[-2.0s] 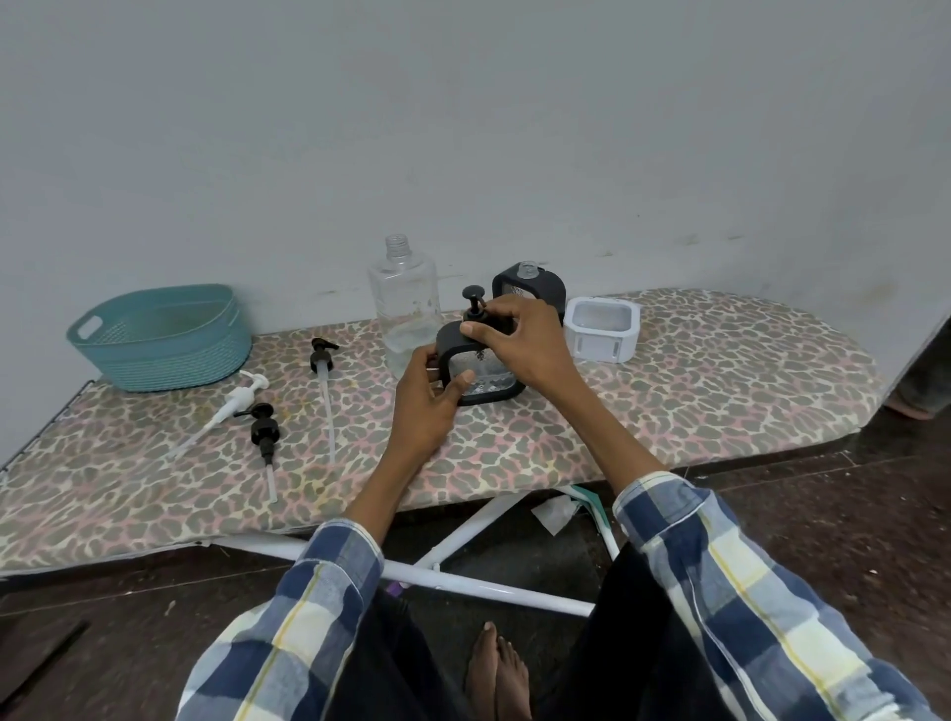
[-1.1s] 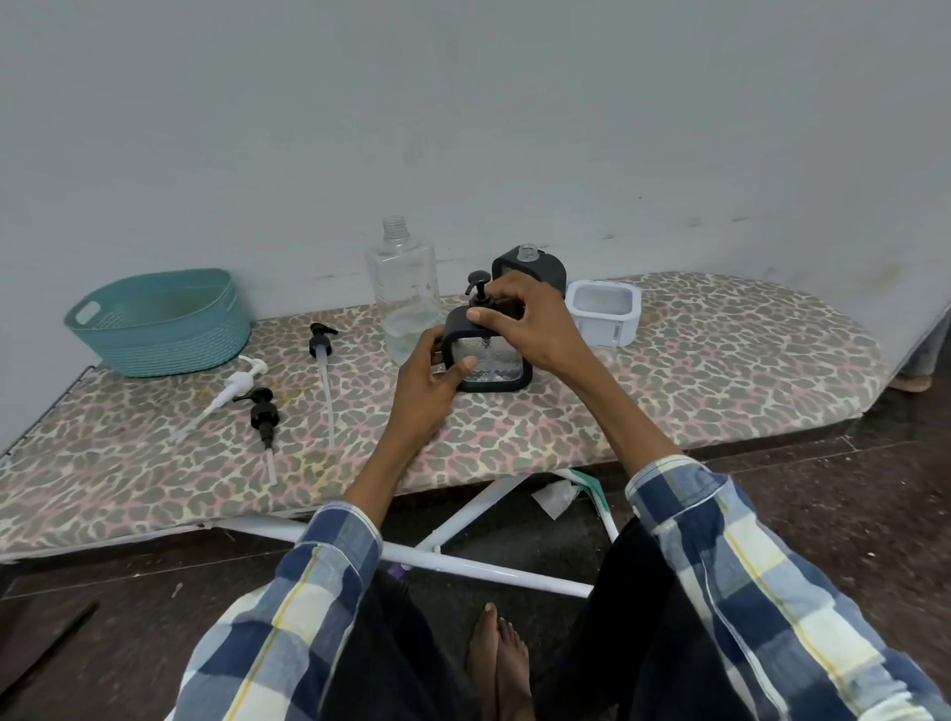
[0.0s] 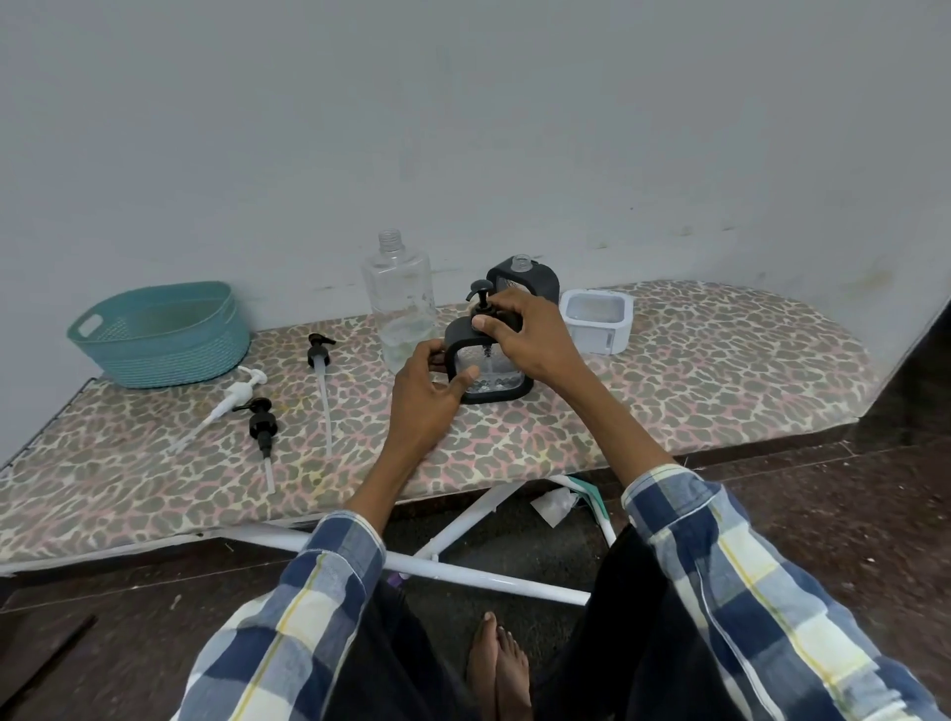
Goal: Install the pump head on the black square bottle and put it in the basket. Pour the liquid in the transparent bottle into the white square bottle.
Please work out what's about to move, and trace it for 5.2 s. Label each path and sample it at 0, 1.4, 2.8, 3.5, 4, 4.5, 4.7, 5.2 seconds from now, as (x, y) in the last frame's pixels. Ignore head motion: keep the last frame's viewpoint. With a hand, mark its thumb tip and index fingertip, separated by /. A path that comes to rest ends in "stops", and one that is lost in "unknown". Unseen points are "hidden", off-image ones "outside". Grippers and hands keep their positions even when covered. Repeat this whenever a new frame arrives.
black square bottle: (487, 361) (316, 354) (128, 323) (132, 327) (127, 326) stops
black pump head: (481, 296) (282, 281) (105, 283) stops
left hand: (475, 367)/(451, 348) (295, 343)/(255, 335) (126, 324)/(87, 326) (127, 326)/(72, 329) (139, 314)/(65, 333) (249, 329)/(222, 310) (322, 339)/(311, 320) (463, 342)/(463, 335)
right hand: (476, 316)/(478, 308) (263, 279)/(265, 245) (162, 323)/(124, 300) (160, 330)/(126, 304) (168, 314)/(124, 294) (295, 335)/(260, 300) (376, 344)/(340, 310) (557, 322)/(548, 305)

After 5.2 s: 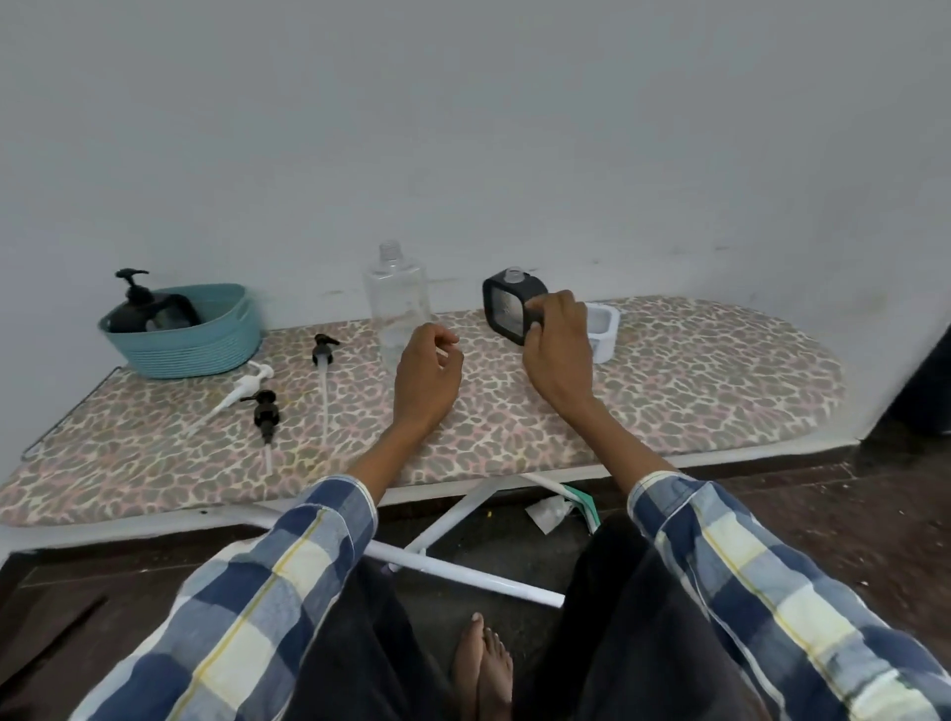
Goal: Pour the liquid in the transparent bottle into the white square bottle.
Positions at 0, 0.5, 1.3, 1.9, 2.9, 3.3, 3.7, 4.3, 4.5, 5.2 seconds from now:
white square bottle: (602, 330) (578, 331) (522, 358) (340, 345) (384, 348) (387, 352) stops
transparent bottle: (398, 305) (398, 305) (398, 305) (398, 305) (465, 327) (462, 331) (461, 330) (461, 330) (462, 330) (456, 323)
left hand: (453, 346)/(453, 340) (494, 363)/(501, 355) (520, 361)/(495, 340) (319, 344)/(295, 347) (342, 360)/(327, 339) (342, 361)/(337, 338) stops
right hand: (542, 330)/(534, 314) (600, 333)/(626, 325) (546, 363)/(543, 345) (402, 334)/(434, 297) (465, 363)/(481, 283) (475, 366)/(475, 295) (478, 369)/(475, 298) (483, 366)/(473, 294) stops

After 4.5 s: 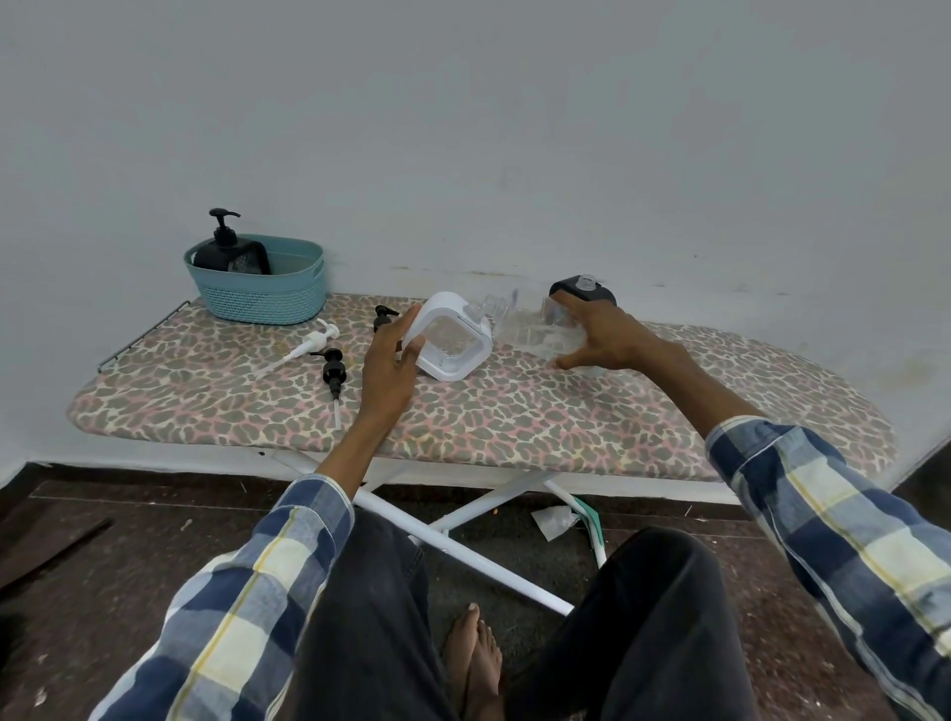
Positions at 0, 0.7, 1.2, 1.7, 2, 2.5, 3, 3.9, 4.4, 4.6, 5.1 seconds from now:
transparent bottle: (538, 326) (535, 318) (535, 315) (536, 314) (538, 314) (536, 313) (536, 310) stops
right hand: (552, 364)/(549, 294) (557, 361)/(548, 293) (559, 358)/(550, 292) (560, 356)/(548, 290) (562, 354)/(547, 290) (566, 350)/(549, 288) (571, 344)/(549, 284) (570, 337)/(548, 279) stops

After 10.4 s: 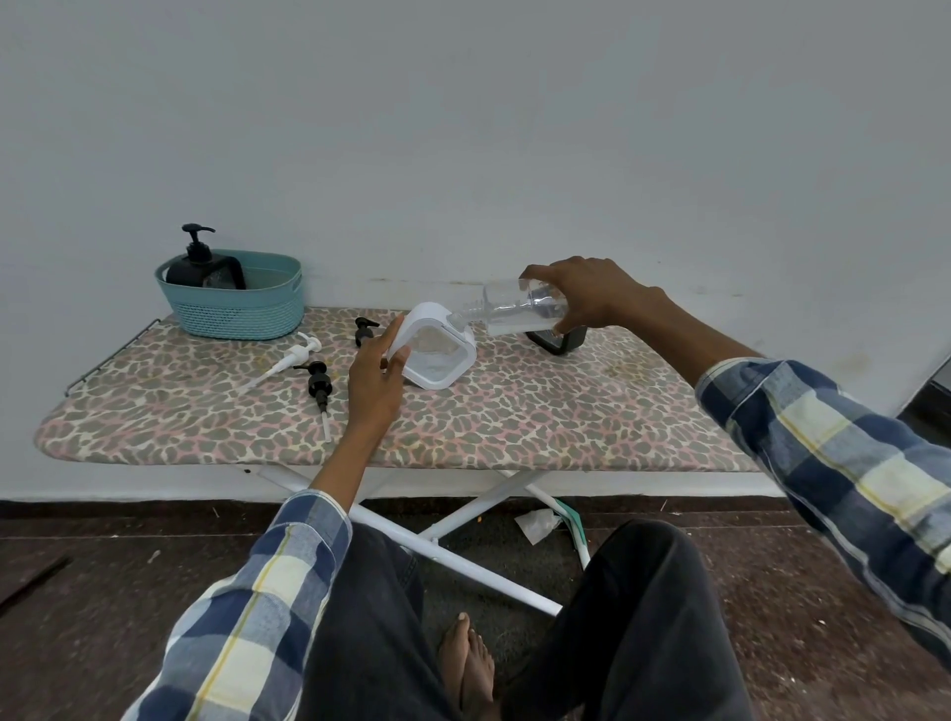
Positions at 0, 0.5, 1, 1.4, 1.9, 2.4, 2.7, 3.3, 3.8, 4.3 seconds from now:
right hand: (556, 329)/(525, 278) (555, 329)/(526, 278) (557, 330)/(526, 278) (556, 327)/(526, 277) (556, 328)/(525, 276) (556, 329)/(525, 277) (557, 327)/(527, 275) (548, 345)/(525, 289) (492, 352)/(518, 307) (491, 343)/(540, 316)

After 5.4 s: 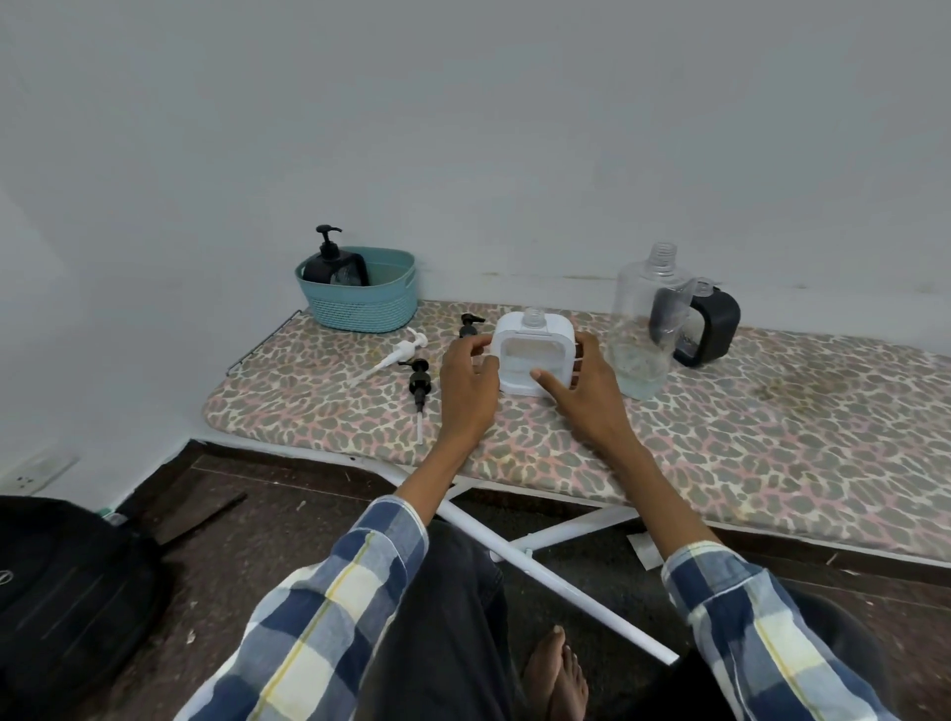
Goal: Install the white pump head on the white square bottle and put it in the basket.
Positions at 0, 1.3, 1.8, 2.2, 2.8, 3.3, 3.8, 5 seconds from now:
white pump head: (401, 351) (461, 253) (495, 231) (505, 245) (531, 277) (534, 306) stops
left hand: (487, 359)/(491, 340) (475, 260)/(458, 250) (500, 228)/(493, 229) (515, 250)/(501, 241) (537, 287)/(528, 268) (539, 318)/(535, 303) (549, 314)/(537, 303) (528, 303)/(526, 302)

